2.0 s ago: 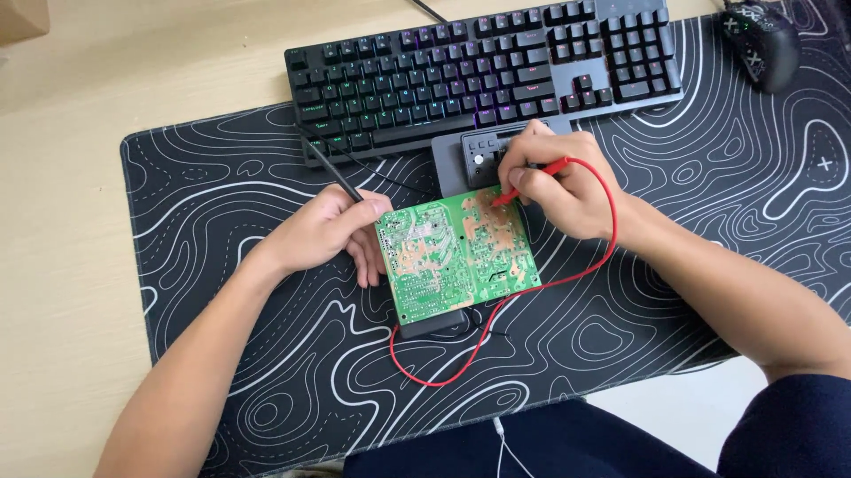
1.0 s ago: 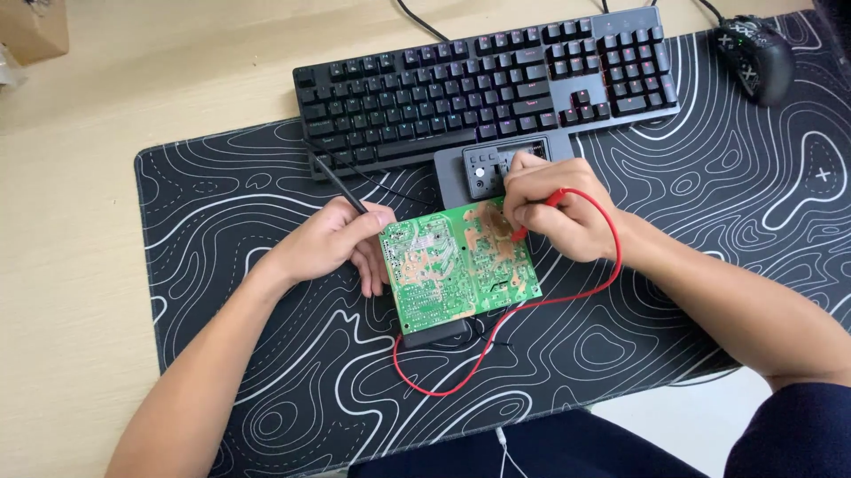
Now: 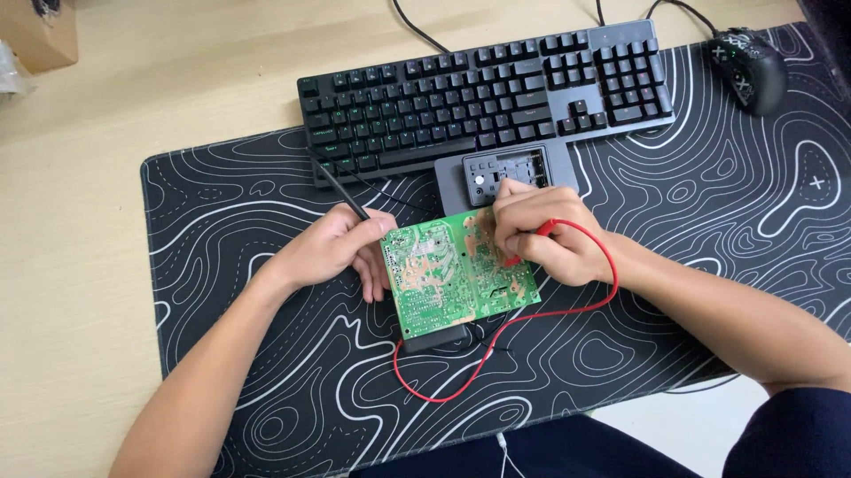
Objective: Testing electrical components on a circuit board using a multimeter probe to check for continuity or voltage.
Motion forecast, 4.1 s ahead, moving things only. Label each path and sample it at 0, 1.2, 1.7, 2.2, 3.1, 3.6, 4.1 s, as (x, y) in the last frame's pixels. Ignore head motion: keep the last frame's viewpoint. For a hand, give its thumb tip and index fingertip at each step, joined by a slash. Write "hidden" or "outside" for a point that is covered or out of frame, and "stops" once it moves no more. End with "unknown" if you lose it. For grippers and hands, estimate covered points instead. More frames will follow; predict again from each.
red multimeter probe: (532, 242) (453, 353) (450, 254) (436, 257) (461, 244) (478, 225) (484, 222)
left hand: (389, 226)/(417, 236) (393, 225)/(420, 235) (391, 226)/(420, 234) (393, 230)/(421, 244) (392, 228)/(418, 242) (394, 222)/(412, 248) (392, 223)/(408, 253)
right hand: (503, 235)/(516, 263) (410, 350)/(427, 335) (420, 287)/(424, 263) (424, 270)/(422, 266) (462, 253)/(445, 248) (479, 225)/(463, 221) (483, 217)/(471, 217)

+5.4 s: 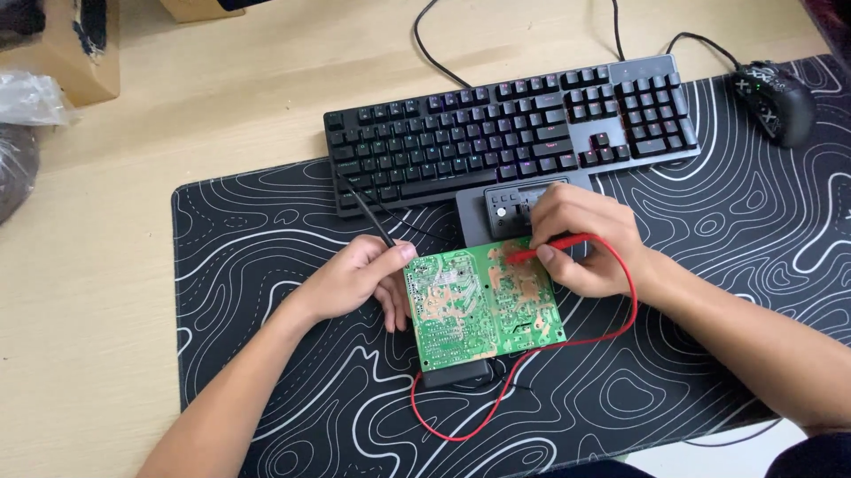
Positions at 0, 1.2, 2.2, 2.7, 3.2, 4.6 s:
red multimeter probe: (545, 248) (555, 385) (508, 334) (488, 322) (481, 289) (482, 272)
left hand: (410, 251)/(429, 280) (415, 252)/(404, 307) (408, 253)/(431, 273) stops
right hand: (537, 243)/(532, 250) (536, 399)/(528, 347) (492, 337)/(479, 345) (478, 331)/(460, 331) (481, 294)/(463, 287) (480, 274)/(465, 268)

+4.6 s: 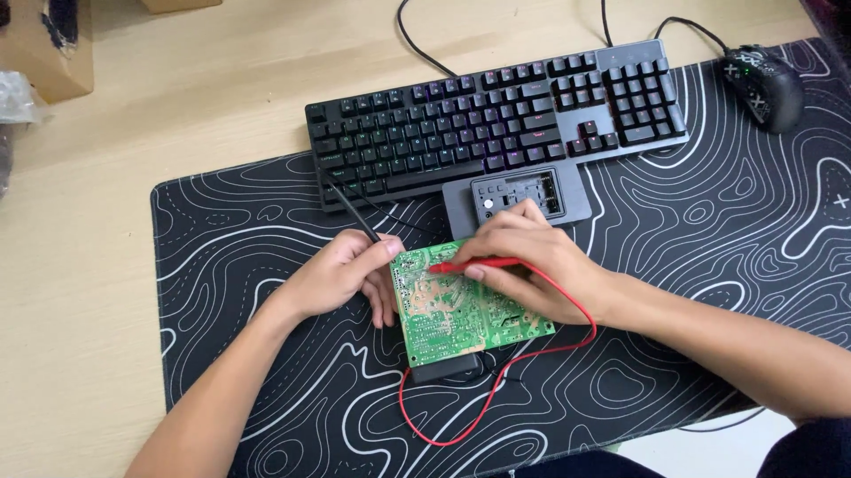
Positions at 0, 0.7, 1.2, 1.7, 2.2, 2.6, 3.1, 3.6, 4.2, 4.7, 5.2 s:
red multimeter probe: (469, 266) (528, 235) (543, 249) (557, 273) (560, 295) (560, 308) (561, 311) (533, 314) (500, 322) (483, 326) (470, 324)
right hand: (467, 267)/(452, 261) (512, 227)/(508, 243) (526, 240)/(525, 257) (530, 262)/(532, 278) (532, 283)/(532, 302) (531, 297)/(532, 314) (533, 299)/(537, 319) (516, 306)/(511, 327) (484, 320)/(477, 335) (473, 331)/(462, 341) (463, 330)/(448, 333)

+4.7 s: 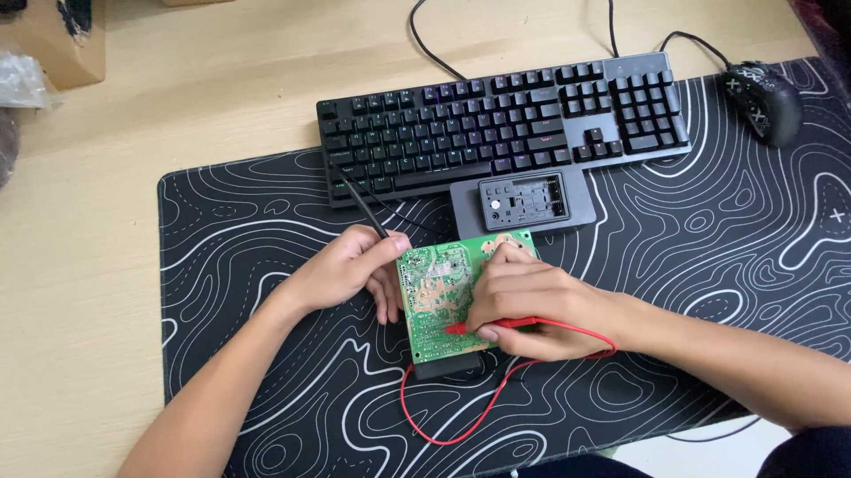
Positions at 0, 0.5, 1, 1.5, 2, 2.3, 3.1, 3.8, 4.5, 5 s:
red multimeter probe: (489, 324) (477, 321) (481, 292) (485, 259) (512, 253) (545, 256) (554, 279) (557, 259) (553, 244) (561, 267)
right hand: (479, 328)/(468, 339) (469, 327)/(454, 330) (475, 292)/(460, 297) (478, 260)/(463, 256) (498, 246)/(490, 260) (527, 244)/(526, 260) (532, 264)/(534, 283) (535, 244)/(534, 271) (536, 228)/(528, 253) (537, 251)/(539, 280)

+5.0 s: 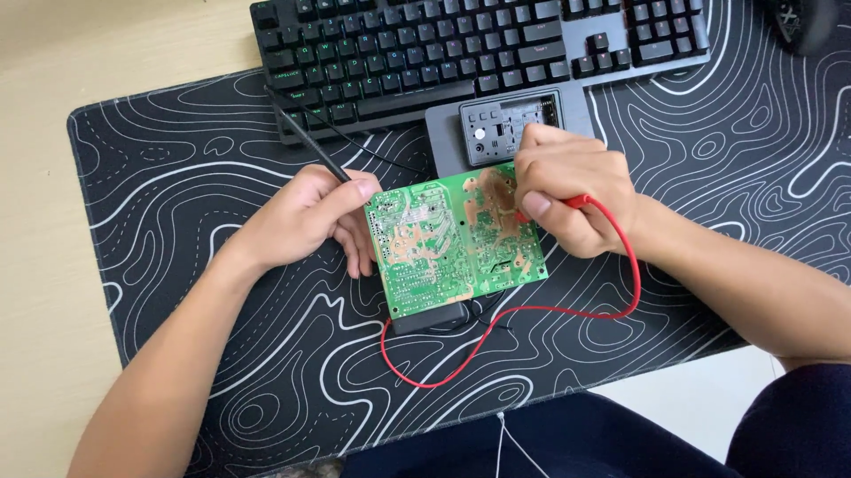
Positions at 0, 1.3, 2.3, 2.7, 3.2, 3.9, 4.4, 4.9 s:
red multimeter probe: (556, 207) (494, 251) (482, 208) (510, 190) (533, 168) (555, 151) (568, 203) (540, 288)
right hand: (529, 189)/(530, 222) (478, 245)/(465, 260) (472, 203)/(455, 208) (490, 176)/(478, 194) (516, 149)/(501, 177) (542, 126)/(528, 160) (526, 184)/(528, 200) (511, 262)/(519, 249)

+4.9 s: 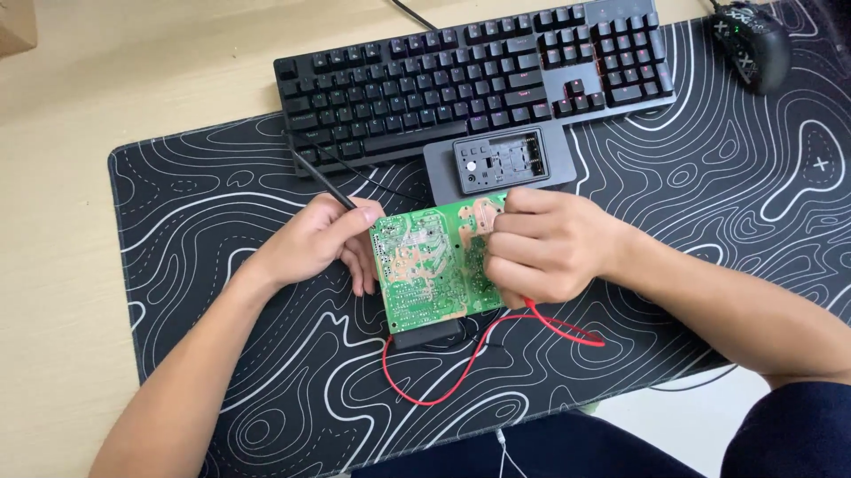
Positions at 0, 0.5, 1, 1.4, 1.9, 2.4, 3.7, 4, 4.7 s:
red multimeter probe: (528, 301) (528, 343) (512, 265) (489, 265) (466, 265) (463, 245) (512, 193) (519, 191) (531, 228)
right hand: (500, 277)/(508, 267) (506, 340)/(500, 306) (479, 257)/(479, 277) (467, 260)/(457, 275) (453, 271)/(443, 275) (454, 246)/(442, 248) (496, 173)/(487, 201) (504, 170)/(498, 199) (510, 212)/(510, 234)

